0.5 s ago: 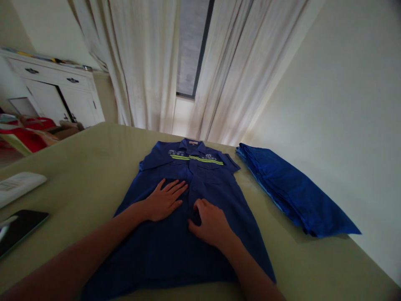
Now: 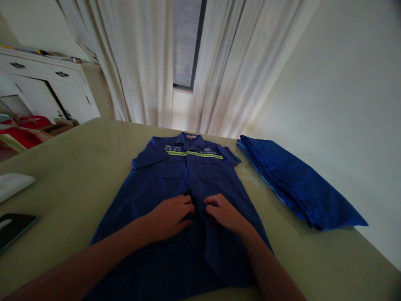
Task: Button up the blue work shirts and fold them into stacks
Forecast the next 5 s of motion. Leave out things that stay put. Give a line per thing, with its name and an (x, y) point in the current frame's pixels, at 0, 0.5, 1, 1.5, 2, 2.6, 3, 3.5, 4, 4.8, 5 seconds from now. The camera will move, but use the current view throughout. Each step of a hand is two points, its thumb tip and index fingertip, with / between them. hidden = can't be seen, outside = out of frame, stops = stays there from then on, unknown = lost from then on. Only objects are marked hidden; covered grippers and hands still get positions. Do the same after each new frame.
left hand: (190, 219)/(193, 217) (193, 216)/(192, 219) (192, 221)/(194, 224) (192, 222)/(193, 226) (194, 221)/(197, 221) (195, 220)/(197, 219) (194, 222)/(198, 222) (196, 220)/(198, 219) stops
right hand: (208, 208)/(208, 214) (208, 210)/(203, 213) (202, 217)/(203, 219) (195, 224)/(202, 222) (207, 215)/(211, 220) (205, 223)/(209, 222) (204, 217)/(205, 216) (205, 216)/(205, 217) (202, 217)/(202, 218) (203, 218)/(203, 223) (204, 215)/(202, 225)

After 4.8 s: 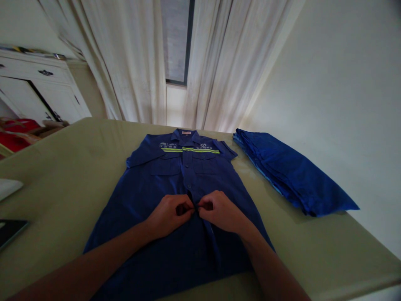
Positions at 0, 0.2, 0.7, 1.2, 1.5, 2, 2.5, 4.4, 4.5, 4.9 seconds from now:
blue work shirt with yellow reflective stripe: (185, 199) (185, 199) (185, 199) (186, 200) (185, 199) (185, 201) (184, 208) (178, 216) (178, 213) (183, 210)
left hand: (192, 212)/(193, 212) (192, 212)/(193, 213) (191, 212)/(191, 212) (195, 202)/(190, 201) (194, 202)/(189, 198) (191, 195)/(190, 192) (166, 273)/(181, 235) unknown
right hand: (201, 212)/(201, 217) (202, 209)/(200, 219) (198, 212)/(196, 213) (197, 207)/(197, 209) (196, 210)/(194, 208) (197, 209)/(193, 205) (199, 277)/(198, 232) (170, 194)/(177, 183) (169, 190)/(175, 183) (187, 174)/(180, 175)

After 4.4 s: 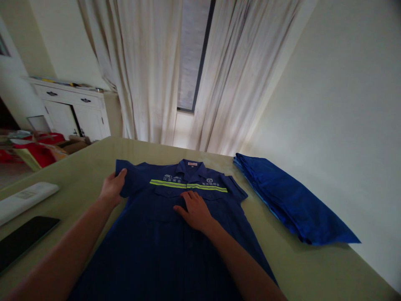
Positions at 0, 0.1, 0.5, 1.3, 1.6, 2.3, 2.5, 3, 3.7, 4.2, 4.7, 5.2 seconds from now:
blue work shirt with yellow reflective stripe: (179, 230) (179, 228) (183, 225) (185, 220) (186, 221) (185, 224) stops
right hand: (174, 207)/(180, 198) (173, 205)/(179, 198) (190, 190)/(184, 192) (201, 170)/(205, 162) (202, 172)/(205, 162) (201, 184)/(200, 180) (204, 185)/(208, 179) (206, 187)/(204, 183) (243, 193)/(244, 193) (246, 189)/(246, 188) (240, 184)/(249, 182) (248, 186)/(250, 177)

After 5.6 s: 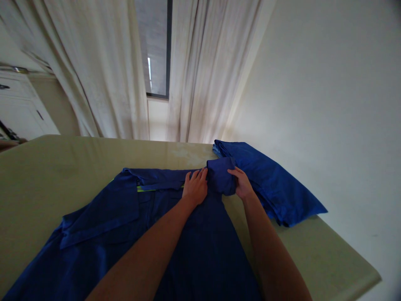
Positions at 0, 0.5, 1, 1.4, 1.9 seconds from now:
left hand: (206, 181)/(207, 169) (195, 172)/(196, 169) (194, 171)/(195, 171) (196, 169)/(194, 171) (192, 168)/(187, 165)
right hand: (227, 172)/(226, 168) (214, 203)/(201, 194) (215, 202)/(210, 194) (206, 209)/(201, 203) (216, 203)/(209, 196)

